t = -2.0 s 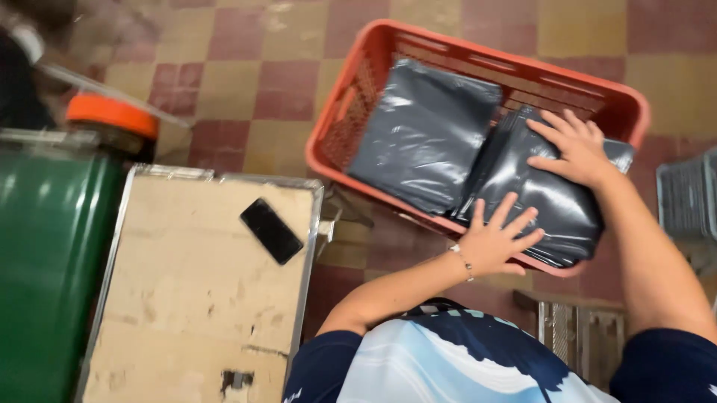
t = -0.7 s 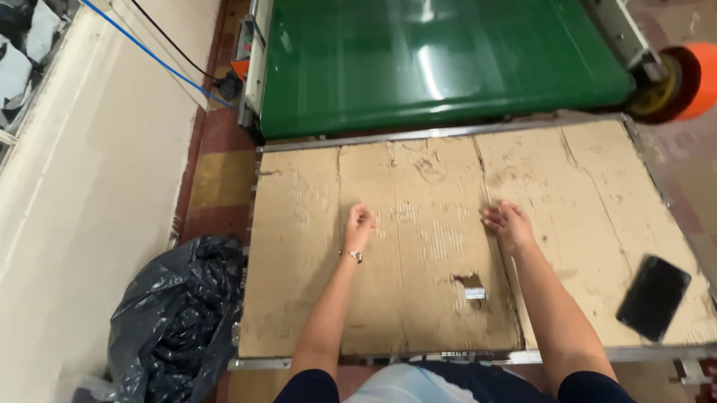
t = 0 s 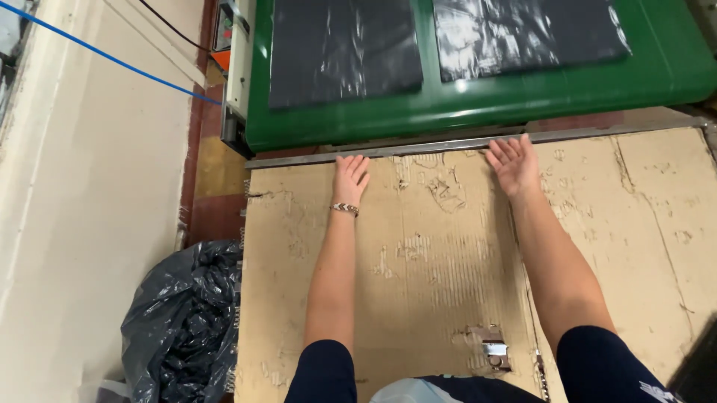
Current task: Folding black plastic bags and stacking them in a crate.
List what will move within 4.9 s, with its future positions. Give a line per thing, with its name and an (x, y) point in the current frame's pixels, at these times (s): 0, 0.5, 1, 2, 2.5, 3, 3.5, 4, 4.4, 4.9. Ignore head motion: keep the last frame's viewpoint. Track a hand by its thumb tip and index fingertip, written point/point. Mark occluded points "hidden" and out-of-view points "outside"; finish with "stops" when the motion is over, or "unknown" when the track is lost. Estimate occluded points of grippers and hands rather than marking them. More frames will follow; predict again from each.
black plastic bag: (345, 50) (341, 135) (314, 388) (354, 258) (355, 276) (359, 270) (372, 321) (367, 328) (367, 321) (387, 343)
black plastic bag: (529, 36) (555, 131) (551, 240) stops
left hand: (337, 155)/(353, 155) (320, 227)/(325, 236) outside (284, 363)/(283, 367) (383, 308)/(364, 278) (344, 272)/(346, 258) (270, 288)/(283, 281) (372, 312)/(356, 286) outside/(314, 359) (354, 359)/(360, 364)
right hand: (529, 135)/(512, 139) (559, 249)/(556, 254) (430, 388)/(431, 378) (446, 323)/(455, 313) (415, 231)/(426, 205) (394, 192)/(400, 180) (456, 348)/(435, 351) (355, 355)/(357, 309) (398, 330)/(407, 292) outside

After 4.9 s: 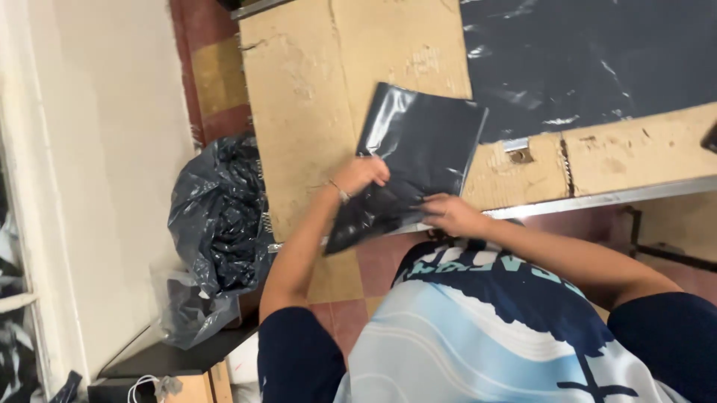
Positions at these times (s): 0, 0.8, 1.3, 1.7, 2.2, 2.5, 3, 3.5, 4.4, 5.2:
black plastic bag: (412, 162) (358, 157) (351, 153) stops
black plastic bag: (588, 62) (571, 42) outside outside outside (545, 4) outside outside (569, 55) (568, 63)
left hand: (381, 166)/(388, 176) (420, 128)/(412, 112) (539, 140)/(533, 100) (538, 188)/(500, 185) outside (440, 22)/(434, 29) (444, 21)/(435, 19) (529, 10)/(527, 7) (483, 106)/(472, 98) (481, 140)/(474, 142)
right hand: (423, 215)/(417, 215) (670, 70)/outside outside outside outside outside outside outside (647, 135)/(643, 90) (520, 144)/(524, 109)

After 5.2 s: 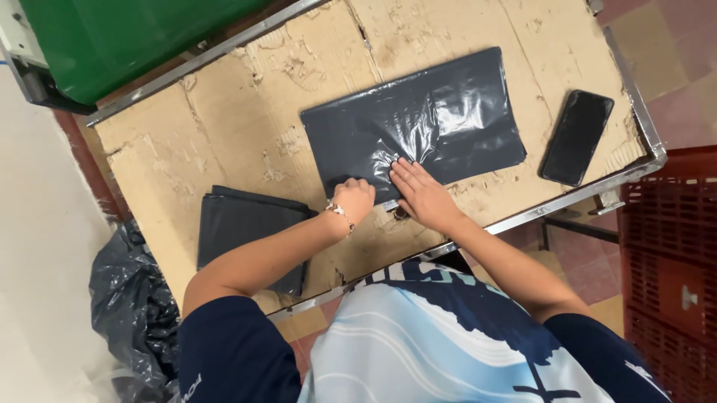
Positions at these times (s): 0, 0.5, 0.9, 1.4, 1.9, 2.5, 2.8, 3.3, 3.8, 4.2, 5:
black plastic bag: (414, 125) (437, 133) (464, 125) (469, 125) (268, 200) (261, 230) (271, 259) (634, 306) outside outside outside
left hand: (370, 190)/(365, 192) (419, 196)/(417, 190) (397, 117)/(397, 126) (418, 119)/(405, 111) (209, 230)/(194, 230) (228, 210)/(208, 204) (258, 261)/(251, 240) (599, 286)/(608, 220) outside outside (681, 402)/outside
right hand: (396, 200)/(389, 171) (423, 212)/(418, 193) (501, 164)/(492, 171) (501, 160)/(502, 157) (327, 216)/(333, 211) (288, 242)/(293, 207) (293, 271)/(288, 200) (659, 332)/(675, 326) outside outside outside

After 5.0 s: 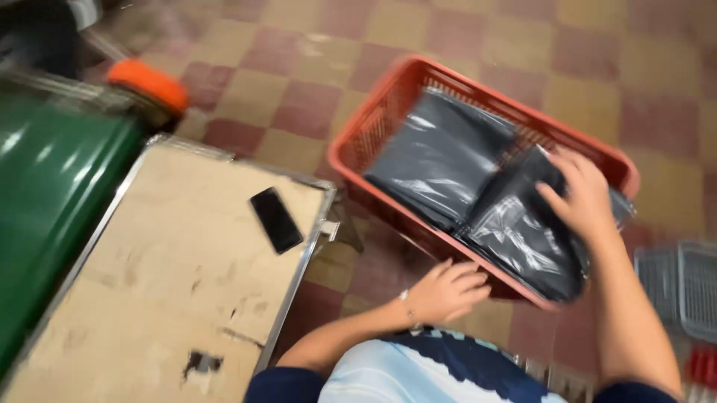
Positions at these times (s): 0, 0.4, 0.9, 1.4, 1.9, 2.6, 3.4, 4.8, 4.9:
left hand: (470, 306)/(485, 292) (280, 363)/(284, 363) outside outside outside outside outside outside outside
right hand: (539, 185)/(549, 158) (302, 332)/(299, 334) (194, 337)/(188, 320) (188, 349)/(184, 324) (190, 350)/(188, 324) (175, 318)/(179, 305) (87, 259)/(91, 259) outside (169, 383)/(147, 392)

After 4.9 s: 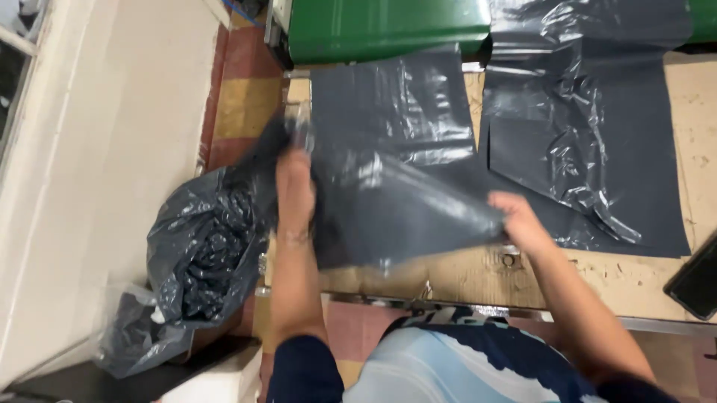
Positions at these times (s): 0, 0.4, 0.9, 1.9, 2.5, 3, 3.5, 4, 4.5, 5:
black plastic bag: (392, 168) (399, 140) (392, 154) (405, 169) (405, 206) (406, 214) (419, 225) (365, 218) stops
black plastic bag: (585, 134) (585, 134) (585, 134) (585, 134) (585, 134) (585, 134) (585, 134) (566, 165) (557, 160) (557, 157)
left hand: (319, 145)/(316, 124) (325, 211)/(310, 222) (340, 224)/(325, 218) (320, 137)/(360, 141) (326, 196)/(309, 180) (365, 287)/(360, 284) (365, 220)/(357, 213) (476, 168)/(463, 163) (508, 160)/(487, 155) (508, 166)/(487, 160)
right hand: (497, 221)/(483, 204) (467, 173)/(479, 172) (472, 211)/(487, 210) (454, 121)/(456, 112) (485, 236)/(475, 224) (384, 292)/(376, 259) (450, 249)/(443, 254) (665, 203)/(693, 200) (645, 200)/(696, 200) (652, 198)/(673, 206)

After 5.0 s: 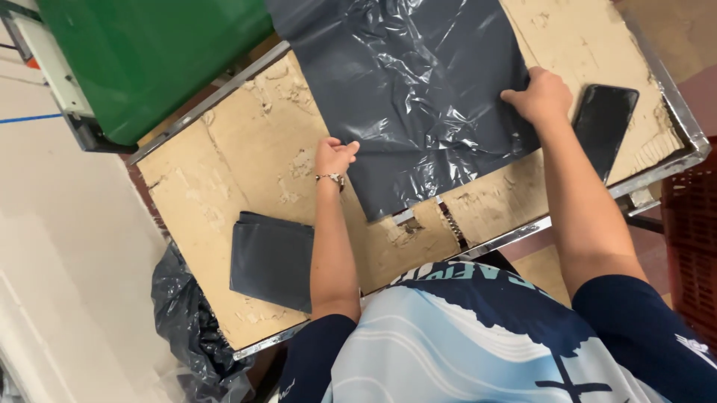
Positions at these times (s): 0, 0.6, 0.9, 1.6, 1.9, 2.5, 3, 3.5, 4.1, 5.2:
black plastic bag: (406, 95) (407, 91) (408, 88) (441, 171) (435, 141) (389, 97) (388, 84) (398, 88) (415, 135) (472, 127)
left hand: (357, 143)/(341, 144) (342, 128)/(336, 136) (355, 158)/(338, 149) (371, 351)/(369, 355) (247, 175)/(269, 161) (312, 128)/(307, 137) (315, 123)/(296, 119) (367, 108)/(369, 94) (329, 157)/(308, 148) (411, 130)/(399, 129)
right hand: (503, 93)/(527, 88) (512, 85)/(528, 87) (513, 87)/(532, 66) (642, 217)/(615, 187) (573, 73)/(590, 65) outside outside outside (521, 152)/(494, 127) (503, 163)/(493, 167)

